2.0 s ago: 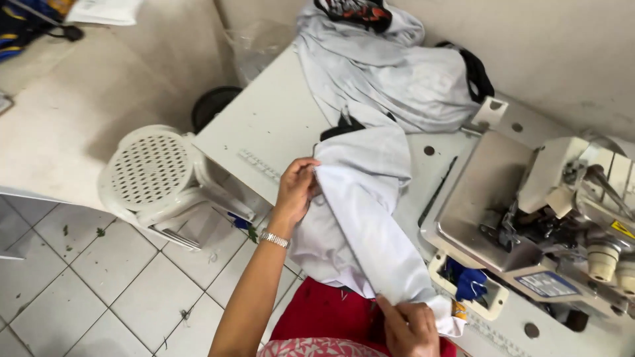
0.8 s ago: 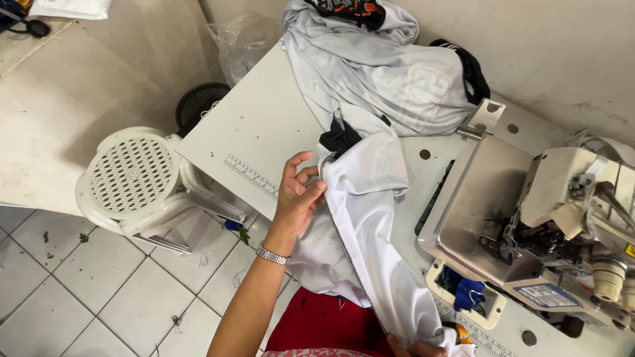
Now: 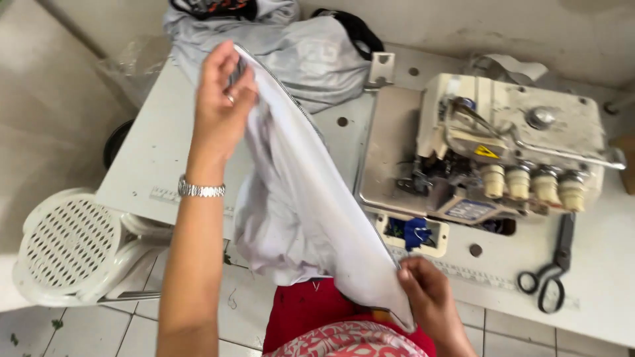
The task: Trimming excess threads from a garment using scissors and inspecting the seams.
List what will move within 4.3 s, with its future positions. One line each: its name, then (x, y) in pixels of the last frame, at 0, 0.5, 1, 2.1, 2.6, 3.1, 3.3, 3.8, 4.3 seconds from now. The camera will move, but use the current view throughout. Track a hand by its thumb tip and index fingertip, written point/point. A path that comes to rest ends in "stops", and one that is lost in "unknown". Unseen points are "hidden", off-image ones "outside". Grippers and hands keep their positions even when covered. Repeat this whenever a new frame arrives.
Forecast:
white garment with dark stitched seam: (303, 193) (296, 197) (293, 196) stops
left hand: (252, 95)/(233, 69) (375, 307)/(360, 285) (367, 299)/(361, 284) (374, 295)/(375, 295) (376, 300)/(378, 298) (371, 293)/(374, 292) (372, 295)/(376, 295) (373, 298)/(376, 301) (367, 292)/(370, 293)
right hand: (399, 272)/(396, 274) (391, 254)/(388, 250) (383, 280)/(379, 261) (376, 297)/(379, 292) (382, 292)/(382, 292) (399, 292)/(394, 290) (381, 294)/(384, 291) (392, 292)/(392, 293) (381, 296)/(383, 281)

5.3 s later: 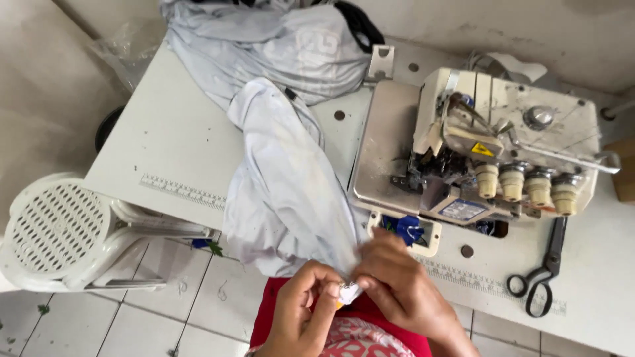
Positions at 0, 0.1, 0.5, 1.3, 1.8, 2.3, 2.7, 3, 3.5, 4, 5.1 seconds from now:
left hand: (337, 285)/(342, 292) (333, 280)/(338, 285) (340, 273)/(345, 277) (360, 288)/(364, 293) (362, 287)/(360, 294) (356, 283)/(359, 289) (362, 292)/(356, 280) (366, 291)/(363, 286) (324, 279)/(326, 271) (387, 278)/(386, 269) (382, 289)/(386, 287)
right hand: (366, 286)/(361, 271) (361, 284)/(360, 286) (382, 265)/(377, 272) (375, 270)/(374, 274) (376, 283)/(374, 284) (374, 287)/(369, 264) (370, 278)/(373, 279) (378, 283)/(382, 287) (415, 272)/(421, 282) (400, 275)/(406, 278) (404, 291)/(398, 298)

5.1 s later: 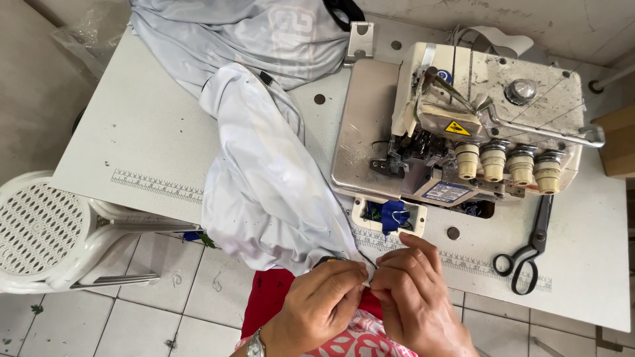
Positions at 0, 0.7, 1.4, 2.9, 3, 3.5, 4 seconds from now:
black-handled scissors: (532, 248) (532, 248) (532, 248) (535, 249) (569, 257) (454, 297) (455, 291)
left hand: (360, 278)/(363, 276) (337, 257)/(346, 256) (352, 266)/(352, 260) (348, 267)/(353, 262) (351, 268)/(352, 264) (368, 281)/(367, 281) (355, 279)/(356, 281)
right hand: (383, 278)/(377, 286) (406, 287)/(398, 312) (373, 272)/(368, 269) (543, 231)/(554, 229) (556, 254)/(557, 240) (408, 288)/(411, 276) (404, 279)/(403, 265)

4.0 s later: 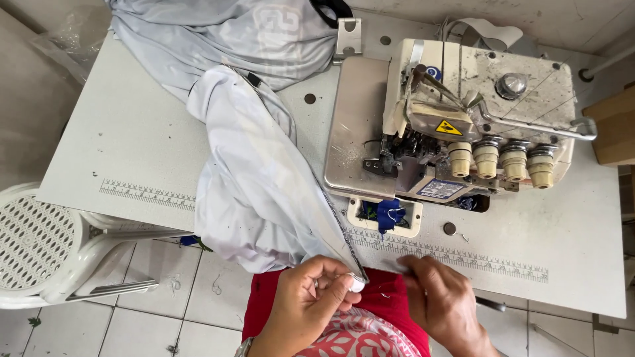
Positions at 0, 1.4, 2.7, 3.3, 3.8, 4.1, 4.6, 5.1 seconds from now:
black-handled scissors: (451, 293) (383, 306) (392, 308) (392, 304) (391, 301) (391, 308) stops
left hand: (352, 282)/(353, 283) (341, 277)/(345, 268) (334, 262)/(341, 261) (339, 267)/(344, 255) (344, 272)/(351, 261) (339, 268)/(345, 258) stops
right hand: (401, 279)/(400, 264) (361, 299)/(353, 292) (365, 298)/(364, 286) (363, 292)/(365, 274) (366, 290)/(364, 282) (362, 297)/(361, 280) stops

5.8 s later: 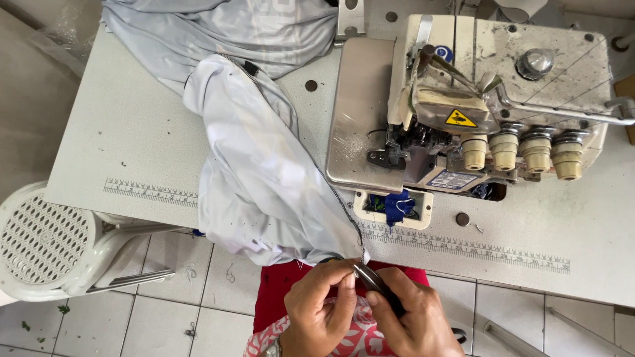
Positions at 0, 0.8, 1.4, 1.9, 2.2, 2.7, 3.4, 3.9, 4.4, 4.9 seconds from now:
black-handled scissors: (399, 306) (402, 309) (398, 311) (404, 311) (404, 312) (402, 314) (411, 299) (405, 297) (413, 299) (423, 305)
left hand: (350, 276)/(355, 264) (344, 273)/(350, 261) (360, 286)/(359, 276) (350, 274)/(356, 264) (349, 274)/(354, 264) (355, 278)/(356, 265) (356, 276)/(364, 270) (369, 279)/(368, 275) (350, 263)/(353, 262) (354, 272)/(359, 267)
right hand: (373, 298)/(368, 278) (371, 299)/(373, 281) (369, 304)/(372, 303) (373, 302)/(372, 287) (373, 302)/(373, 286) (374, 302)/(376, 288) (382, 297)/(386, 271) (387, 289)/(384, 280) (399, 294)/(400, 286) (386, 290)/(389, 279)

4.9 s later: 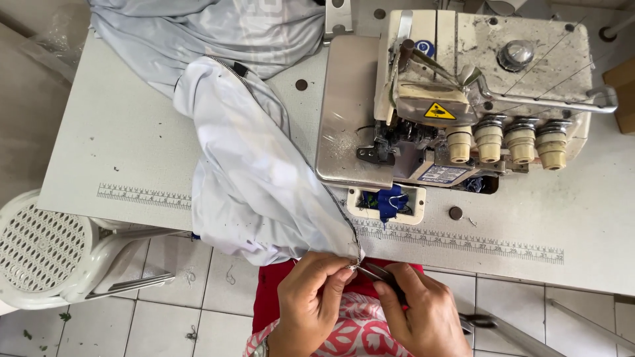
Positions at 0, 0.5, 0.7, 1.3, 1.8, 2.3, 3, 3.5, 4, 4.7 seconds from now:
black-handled scissors: (417, 299) (443, 304) (412, 290) (422, 289) (421, 288) (411, 278) (423, 299) (414, 293) (416, 294) (414, 300)
left hand: (346, 268)/(351, 264) (352, 275)/(353, 277) (356, 277)/(357, 272) (375, 270)/(378, 263) (374, 272)/(374, 271) (371, 272)/(368, 271) (364, 265)/(362, 264) (365, 267)/(361, 268) (366, 270)/(364, 273) (367, 277)/(362, 282)
right hand: (381, 286)/(383, 275) (379, 282)/(385, 267) (397, 292)/(385, 273) (396, 274)/(389, 268) (390, 273)/(386, 274) (388, 269)/(390, 268) (387, 283)/(395, 269) (393, 289)/(394, 280) (384, 285)/(388, 267) (379, 285)/(382, 277)

